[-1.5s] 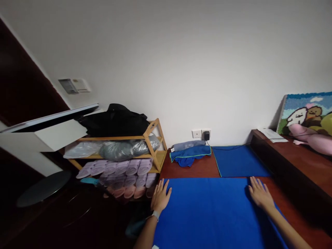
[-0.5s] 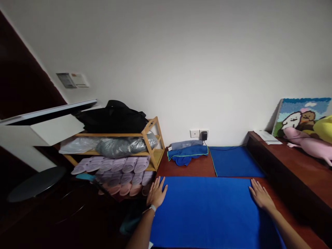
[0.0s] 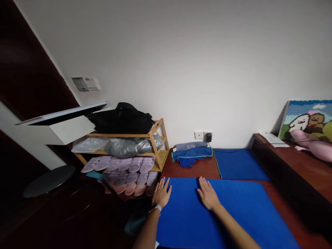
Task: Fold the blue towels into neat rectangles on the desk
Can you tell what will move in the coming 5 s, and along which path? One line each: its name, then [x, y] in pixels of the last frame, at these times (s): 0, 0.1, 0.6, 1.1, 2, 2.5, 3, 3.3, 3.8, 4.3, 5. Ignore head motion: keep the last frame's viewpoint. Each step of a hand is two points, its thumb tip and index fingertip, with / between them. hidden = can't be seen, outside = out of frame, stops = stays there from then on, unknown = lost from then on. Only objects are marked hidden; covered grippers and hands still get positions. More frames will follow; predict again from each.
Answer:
left hand: [170, 186]/[169, 178] [170, 186]/[168, 178] [170, 185]/[168, 177] [171, 189]/[170, 180] [171, 209]/[171, 196] [164, 221]/[166, 207] [165, 222]/[166, 207] [165, 221]/[166, 206] [164, 220]/[166, 205] [162, 218]/[165, 204] outside
right hand: [200, 188]/[201, 178] [195, 190]/[197, 180] [255, 190]/[254, 181] [235, 190]/[235, 180] [264, 207]/[266, 198] [247, 211]/[249, 198] [188, 221]/[191, 204] [214, 218]/[216, 202] [277, 224]/[275, 211] [262, 186]/[257, 181] [262, 184]/[257, 180]

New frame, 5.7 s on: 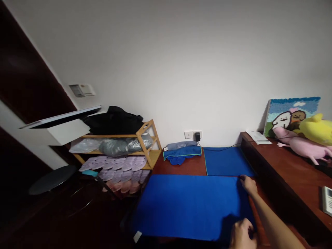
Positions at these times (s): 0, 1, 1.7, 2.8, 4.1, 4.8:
plain blue towel with white tag: [193, 205] [167, 210] [166, 209] outside [179, 209] [185, 202]
left hand: [254, 240]/[254, 233] [127, 232]/[130, 237] [127, 235]/[130, 232] [115, 206]/[121, 196] [159, 169]/[160, 167] [178, 184]/[178, 176]
right hand: [240, 178]/[239, 177] [154, 173]/[152, 173] [150, 178]/[149, 179] [216, 198]/[214, 186] [204, 167]/[204, 167] [190, 210]/[192, 197]

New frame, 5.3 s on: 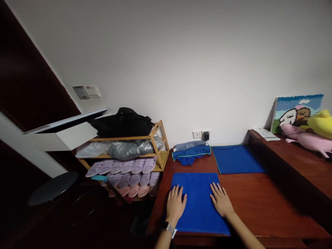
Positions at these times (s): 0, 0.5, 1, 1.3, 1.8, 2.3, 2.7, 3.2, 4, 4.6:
left hand: [183, 196]/[182, 188] [188, 198]/[185, 188] [207, 184]/[206, 176] [199, 183]/[198, 175] [184, 182]/[182, 174] [210, 184]/[208, 176] [183, 182]/[180, 174] [215, 184]/[213, 176] [181, 183]/[178, 176] [206, 202]/[201, 190]
right hand: [210, 195]/[210, 185] [212, 182]/[214, 174] [212, 182]/[214, 174] [212, 182]/[214, 175] [211, 182]/[214, 174] [213, 184]/[214, 176] [212, 182]/[214, 175] [213, 185]/[213, 176] [214, 187]/[216, 179] [215, 196]/[217, 186]

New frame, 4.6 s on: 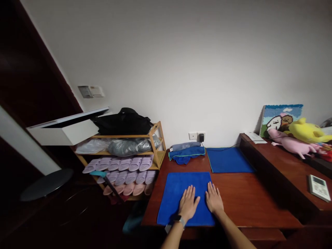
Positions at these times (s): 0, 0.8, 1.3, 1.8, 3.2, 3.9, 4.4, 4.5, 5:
left hand: [198, 197]/[194, 187] [198, 201]/[196, 190] [175, 207]/[172, 195] [169, 209]/[167, 197] [171, 209]/[168, 199] [191, 194]/[188, 185] [171, 195]/[166, 187] [170, 195]/[166, 187] [204, 188]/[202, 180]
right hand: [207, 192]/[209, 184] [209, 203]/[211, 193] [209, 203]/[211, 192] [209, 210]/[211, 199] [208, 197]/[210, 188] [208, 197]/[210, 188] [207, 190]/[209, 182] stops

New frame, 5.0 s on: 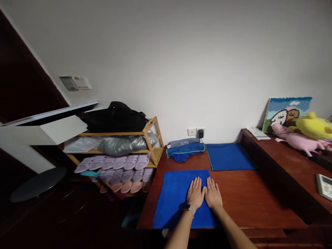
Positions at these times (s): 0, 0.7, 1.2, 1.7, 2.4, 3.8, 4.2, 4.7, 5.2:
left hand: [204, 187]/[201, 178] [173, 185]/[168, 177] [203, 179]/[201, 172] [173, 178]/[168, 171] [196, 178]/[194, 170] [189, 180]/[185, 173] [172, 180]/[169, 173] [174, 179]/[171, 172] [192, 185]/[189, 177]
right hand: [206, 188]/[208, 179] [203, 177]/[205, 171] [204, 179]/[205, 171] [204, 178]/[205, 171] [204, 178]/[205, 171] [204, 178]/[205, 171] [204, 178]/[205, 171] [204, 183]/[206, 175] [204, 183]/[206, 175]

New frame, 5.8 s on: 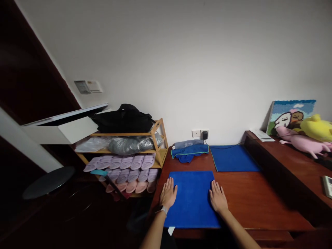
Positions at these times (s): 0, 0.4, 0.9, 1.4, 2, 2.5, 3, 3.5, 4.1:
left hand: [175, 186]/[173, 177] [207, 192]/[206, 182] [176, 195]/[172, 186] [182, 193]/[180, 183] [180, 205]/[177, 194] [170, 209]/[167, 197] [212, 212]/[209, 197] [172, 220]/[170, 204] [210, 203]/[207, 191]
right hand: [210, 189]/[212, 181] [211, 193]/[212, 184] [210, 192]/[212, 183] [211, 198]/[213, 188] [212, 200]/[214, 190] [213, 212]/[214, 199] [214, 213]/[214, 200] [213, 208]/[215, 197] [212, 204]/[213, 193]

